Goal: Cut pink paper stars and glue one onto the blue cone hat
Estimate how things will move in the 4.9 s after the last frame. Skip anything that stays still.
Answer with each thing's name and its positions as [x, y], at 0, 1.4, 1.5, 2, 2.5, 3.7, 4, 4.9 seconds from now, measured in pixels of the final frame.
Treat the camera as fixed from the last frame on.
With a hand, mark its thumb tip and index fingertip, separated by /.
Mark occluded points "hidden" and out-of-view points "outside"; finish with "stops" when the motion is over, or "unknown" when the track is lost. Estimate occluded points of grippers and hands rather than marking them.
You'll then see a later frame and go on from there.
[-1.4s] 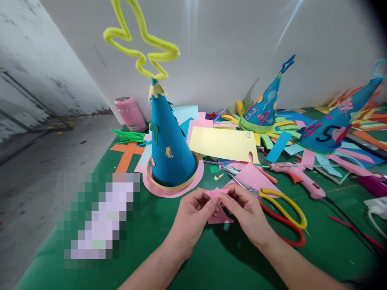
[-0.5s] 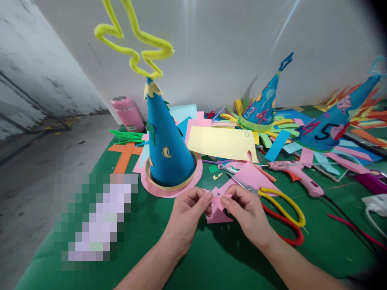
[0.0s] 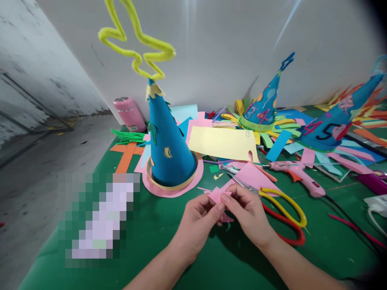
small pink paper star cutout: [218, 197] [215, 196] [213, 195] [212, 192] [222, 203] [221, 202] [218, 197] [226, 206]
left hand: [228, 202]/[225, 214] [223, 202]/[220, 210] [223, 201]/[219, 211] [219, 197]/[216, 207] [220, 207]/[226, 211] [218, 207]/[220, 212] [221, 207]/[222, 207] [141, 216]/[125, 197]
right hand: [223, 195]/[227, 206] [233, 185]/[233, 195] [243, 179]/[241, 188] [281, 200]/[280, 193] [236, 204]/[233, 192] [226, 206]/[220, 196] [225, 204]/[220, 189] [230, 206]/[224, 204]

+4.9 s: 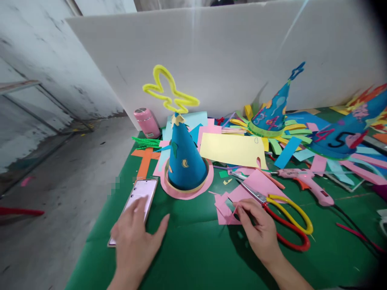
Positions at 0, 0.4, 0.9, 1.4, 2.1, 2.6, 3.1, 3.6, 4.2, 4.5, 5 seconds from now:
small pink paper star cutout: [235, 210] [235, 212] [233, 215] [233, 214] [234, 212] [233, 212] [233, 211] [194, 182] [183, 169] [191, 161] [212, 178]
blue cone hat with yellow pipe-cleaner topper: [184, 157] [184, 157] [184, 157] [184, 157] [184, 157] [184, 157] [184, 157] [184, 157] [188, 152] [197, 149] [200, 154]
smartphone: [135, 210] [139, 213] [147, 215] [147, 215] [147, 215] [147, 215] [147, 215] [148, 215] [141, 217] [143, 215] [146, 215]
left hand: [164, 214]/[150, 199] [144, 228]/[117, 215] [152, 251]/[143, 233] [154, 239]/[149, 221] [146, 224]/[139, 211] [148, 221]/[142, 209] [152, 225]/[134, 206] [151, 229]/[133, 209] [144, 230]/[125, 210] [146, 228]/[127, 209] [152, 239]/[146, 222]
right hand: [239, 211]/[234, 208] [240, 212]/[235, 209] [238, 213]/[233, 209] [239, 212]/[233, 209] [237, 213]/[233, 210] [237, 213]/[232, 211] [237, 212]/[233, 210] [200, 181]/[193, 178] [188, 161]/[180, 159] [195, 157]/[190, 154] [216, 175]/[209, 172]

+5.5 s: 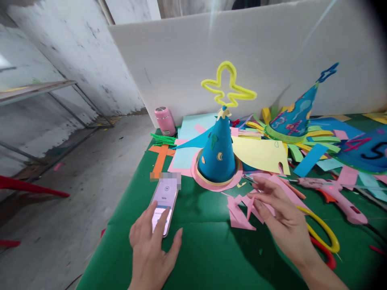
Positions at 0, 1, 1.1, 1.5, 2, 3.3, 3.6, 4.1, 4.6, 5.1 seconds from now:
small pink paper star cutout: [250, 207] [225, 209] [227, 208] [229, 205] [228, 204] [229, 205] stops
left hand: [175, 228]/[172, 210] [226, 211]/[228, 217] [216, 212]/[219, 215] [162, 203]/[163, 191] [172, 202]/[171, 188] [173, 201]/[172, 187] [173, 200]/[171, 185] [168, 207]/[167, 192] [170, 212]/[170, 196] [168, 223]/[168, 204]
right hand: [255, 203]/[249, 198] [231, 208]/[227, 210] [232, 207]/[229, 209] [234, 207]/[232, 207] [232, 206]/[230, 206] [232, 206]/[229, 206] stops

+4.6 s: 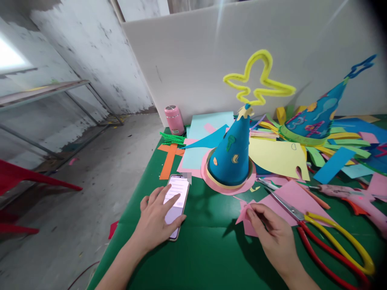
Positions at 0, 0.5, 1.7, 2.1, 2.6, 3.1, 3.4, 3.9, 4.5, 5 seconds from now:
small pink paper star cutout: [244, 212] [244, 213] [274, 213] [276, 214] [265, 214] [263, 213] [264, 214] [271, 219] stops
left hand: [180, 214]/[180, 197] [179, 225]/[179, 205] [280, 216]/[278, 219] [280, 215]/[273, 219] [271, 217]/[269, 226] [272, 216]/[272, 224] [271, 215]/[273, 224] [268, 213]/[277, 225] [267, 212]/[278, 230] [270, 216]/[278, 231]
right hand: [250, 214]/[246, 214] [249, 214]/[245, 215] [292, 216]/[279, 214] [294, 216]/[285, 208] [273, 215]/[269, 216] [276, 216]/[267, 208] [279, 220]/[270, 212] [285, 225]/[272, 214] [280, 217]/[272, 209] [281, 220]/[272, 212]

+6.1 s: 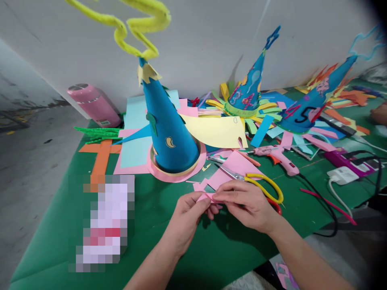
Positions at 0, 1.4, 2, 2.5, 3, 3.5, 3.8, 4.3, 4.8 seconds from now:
right hand: [227, 202]/[211, 200] [214, 197]/[211, 198] [213, 194]/[212, 198] stops

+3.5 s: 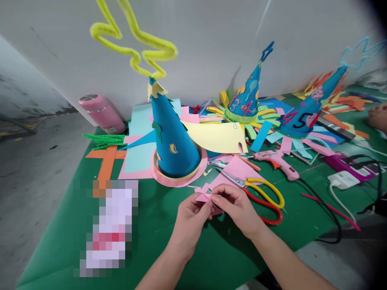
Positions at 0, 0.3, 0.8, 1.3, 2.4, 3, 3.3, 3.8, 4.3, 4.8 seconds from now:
small pink paper star cutout: [205, 197] [206, 198] [207, 198] [205, 199] [208, 203] [215, 205] [212, 205] [212, 211] [195, 204] [212, 213]
left hand: [216, 201]/[216, 204] [216, 202]/[217, 204] [216, 202]/[218, 206] [218, 201]/[217, 204] [219, 203]/[217, 211] [213, 204]/[214, 215] [208, 202]/[208, 214] [211, 209]/[210, 220] [196, 200]/[196, 209] [211, 211]/[207, 222]
right hand: [213, 196]/[212, 200] [214, 194]/[216, 203] [214, 194]/[218, 202] [214, 195]/[215, 202] [214, 201]/[215, 210] [216, 205]/[219, 214] [217, 201]/[216, 209] [216, 209]/[218, 218] [225, 204]/[229, 212] [219, 212]/[221, 220]

